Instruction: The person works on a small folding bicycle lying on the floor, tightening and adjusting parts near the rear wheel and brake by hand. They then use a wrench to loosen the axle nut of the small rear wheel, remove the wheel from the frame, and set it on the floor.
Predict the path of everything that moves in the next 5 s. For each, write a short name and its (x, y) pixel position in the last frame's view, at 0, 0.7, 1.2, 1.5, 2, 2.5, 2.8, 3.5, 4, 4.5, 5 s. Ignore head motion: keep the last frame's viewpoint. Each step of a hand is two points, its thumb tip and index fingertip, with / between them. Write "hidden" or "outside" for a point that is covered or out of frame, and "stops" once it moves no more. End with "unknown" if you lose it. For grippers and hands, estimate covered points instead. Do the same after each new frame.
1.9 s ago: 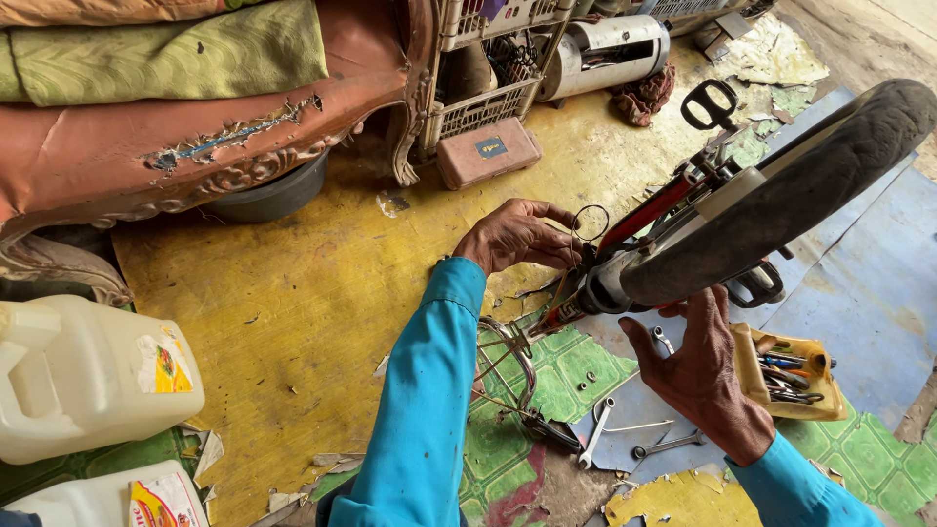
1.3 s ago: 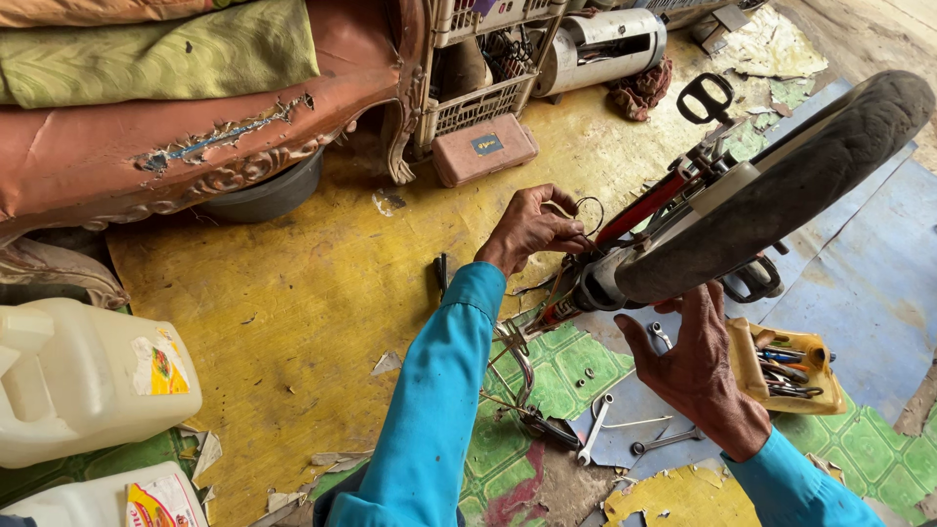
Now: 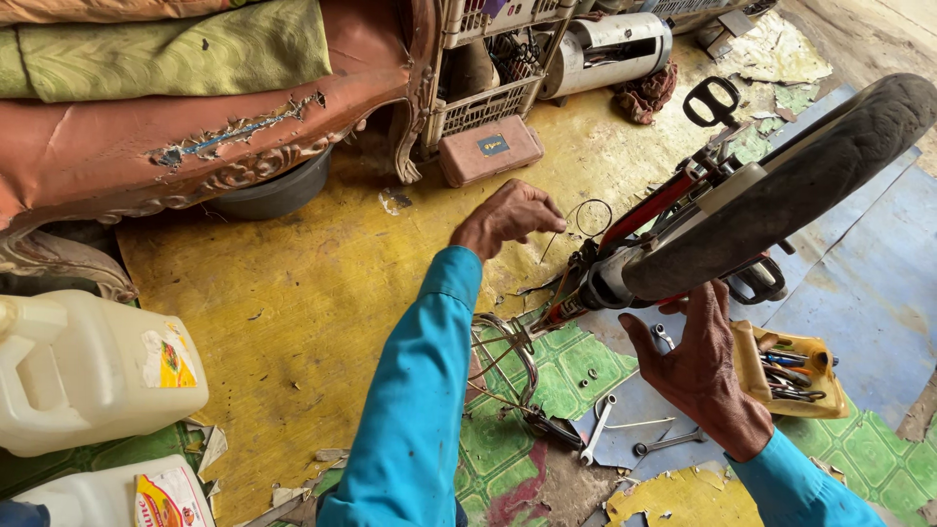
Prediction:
thin metal brake cable: (590, 218) (591, 215) (593, 216) (606, 213) (598, 214) (588, 207) (604, 208) (627, 207) (589, 186) (569, 180) (564, 220)
left hand: (560, 223)/(561, 224) (580, 211)/(568, 203) (563, 205)/(570, 207) (589, 209)/(596, 209) (584, 201)/(585, 204) (538, 218)/(540, 222) (569, 214)/(569, 218) (622, 202)/(608, 200) (570, 170)/(558, 164) (556, 165)/(554, 160) (536, 182)/(548, 178)

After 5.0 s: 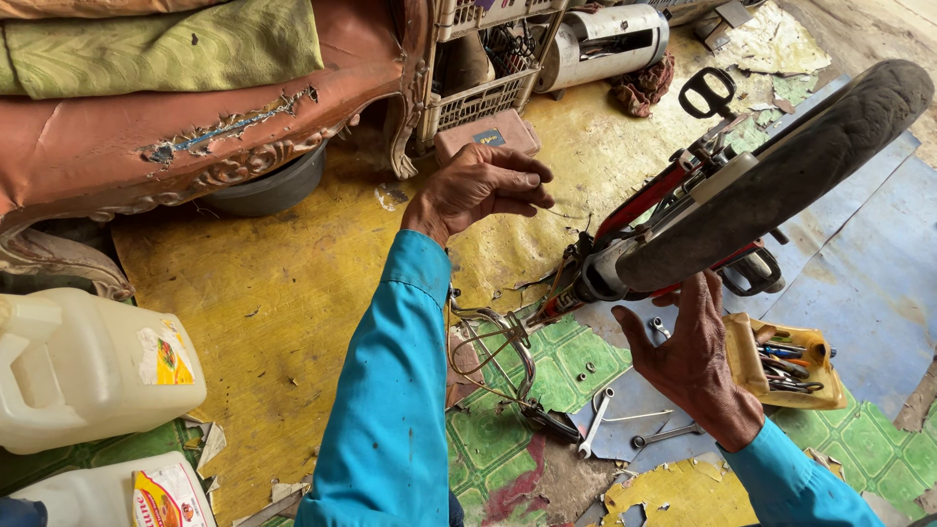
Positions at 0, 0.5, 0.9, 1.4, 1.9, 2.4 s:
thin metal brake cable: (562, 214) (589, 202) (594, 187) (587, 182) (572, 176) (599, 199)
left hand: (534, 177)/(546, 172) (559, 194)/(568, 178) (589, 166)/(586, 160) (576, 157)/(572, 153) (528, 148)/(531, 146) (567, 181)/(566, 184)

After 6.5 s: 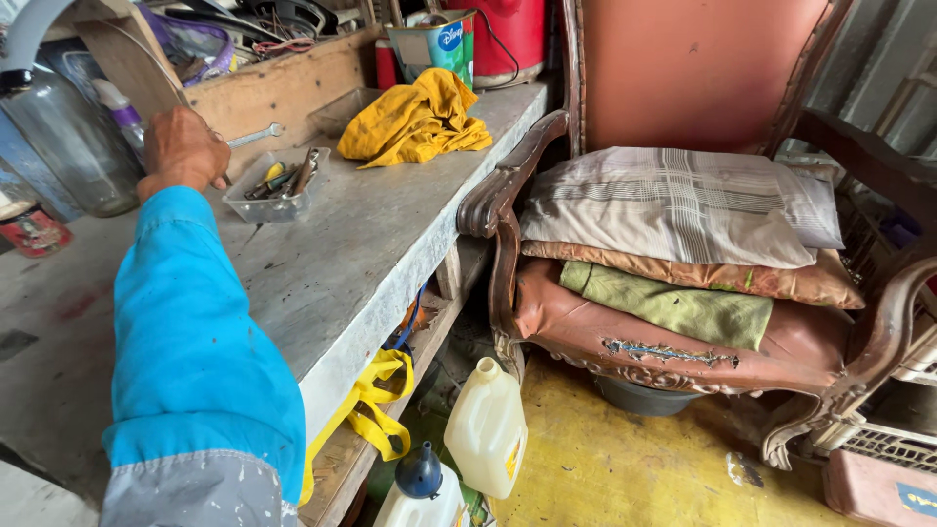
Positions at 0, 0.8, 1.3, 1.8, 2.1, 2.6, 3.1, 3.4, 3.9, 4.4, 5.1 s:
open-ended steel wrench: (246, 139) (892, 358) outside outside outside outside outside outside outside outside outside
left hand: (217, 134)/(217, 151) (834, 312)/(841, 307) outside outside outside outside outside outside outside outside outside

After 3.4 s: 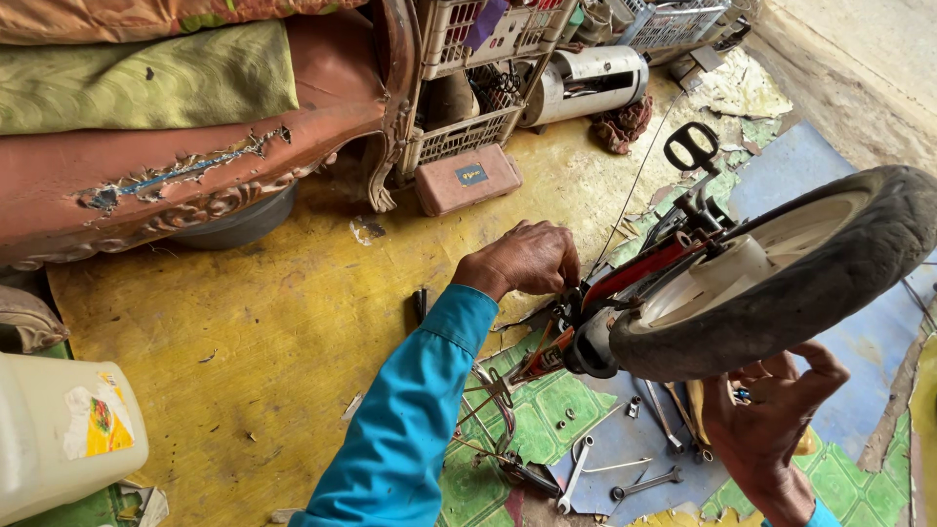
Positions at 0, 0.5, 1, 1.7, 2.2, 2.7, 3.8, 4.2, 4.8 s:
open-ended steel wrench: (553, 274) (541, 267) (529, 261) (578, 244) (598, 247) (604, 249) (568, 251) (568, 257) (556, 251)
left hand: (557, 287)/(572, 286) (557, 291)/(577, 288) (546, 247)/(544, 241) (580, 225)/(578, 218) (606, 228)/(609, 223) (617, 229)/(621, 225) (566, 232)/(566, 216) (575, 248)/(574, 232) (554, 275)/(557, 269)
right hand: (706, 357)/(784, 345) (720, 357)/(743, 348) (722, 357)/(734, 364) (720, 358)/(731, 351) (718, 355)/(732, 353) (719, 357)/(730, 347) (719, 352)/(727, 321) (719, 351)/(728, 324) (709, 362)/(721, 345)

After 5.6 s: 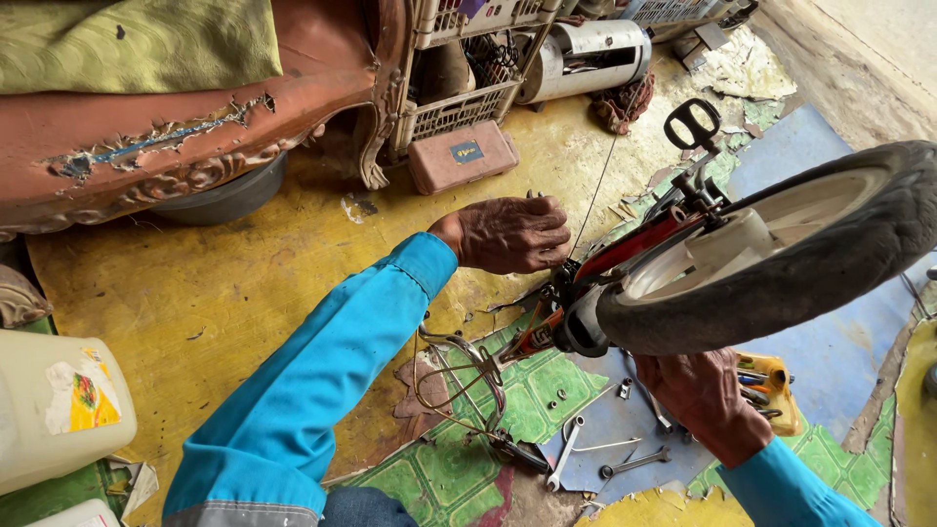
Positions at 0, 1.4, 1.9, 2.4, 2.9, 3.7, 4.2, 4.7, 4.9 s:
open-ended steel wrench: (545, 231) hidden (523, 264) (529, 267) (531, 256) (546, 251) (540, 256) (529, 234) (531, 252)
left hand: (544, 255)/(552, 247) (557, 211)/(560, 191) (525, 267)/(525, 260) (539, 275)/(544, 266) (541, 272)/(546, 266) (537, 255)/(560, 265) (528, 257)/(550, 263) (536, 233)/(541, 227) (529, 250)/(530, 254)

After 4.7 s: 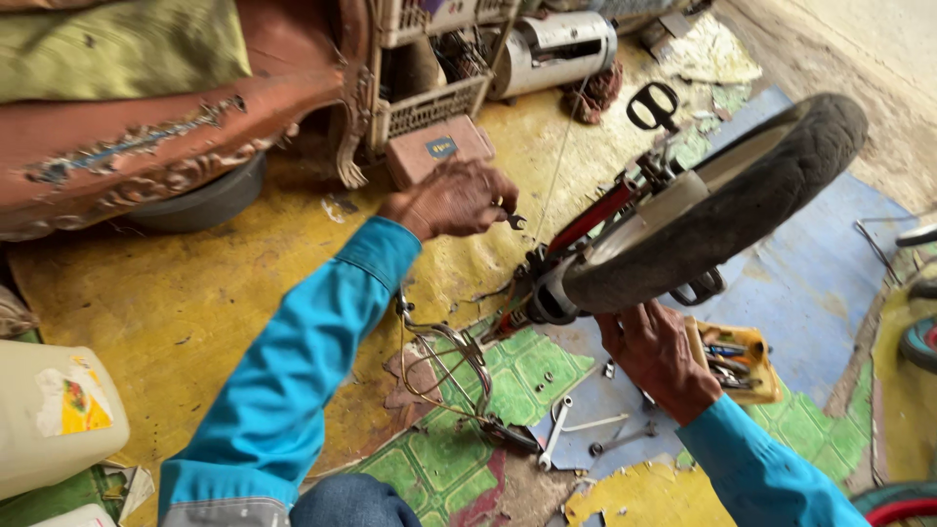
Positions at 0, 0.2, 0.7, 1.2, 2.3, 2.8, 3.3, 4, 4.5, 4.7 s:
open-ended steel wrench: (502, 217) (507, 235) (501, 258) (502, 251) (521, 240) (515, 228) (512, 228) (506, 194) (500, 224) (488, 232)
left hand: (509, 215)/(514, 210) (505, 233)/(506, 237) (518, 264)/(521, 259) (520, 258)/(526, 252) (513, 238)/(525, 251) (512, 242)/(534, 250) (516, 244)/(532, 249) (533, 235)/(538, 228) (501, 234)/(508, 232) (495, 230)/(506, 227)

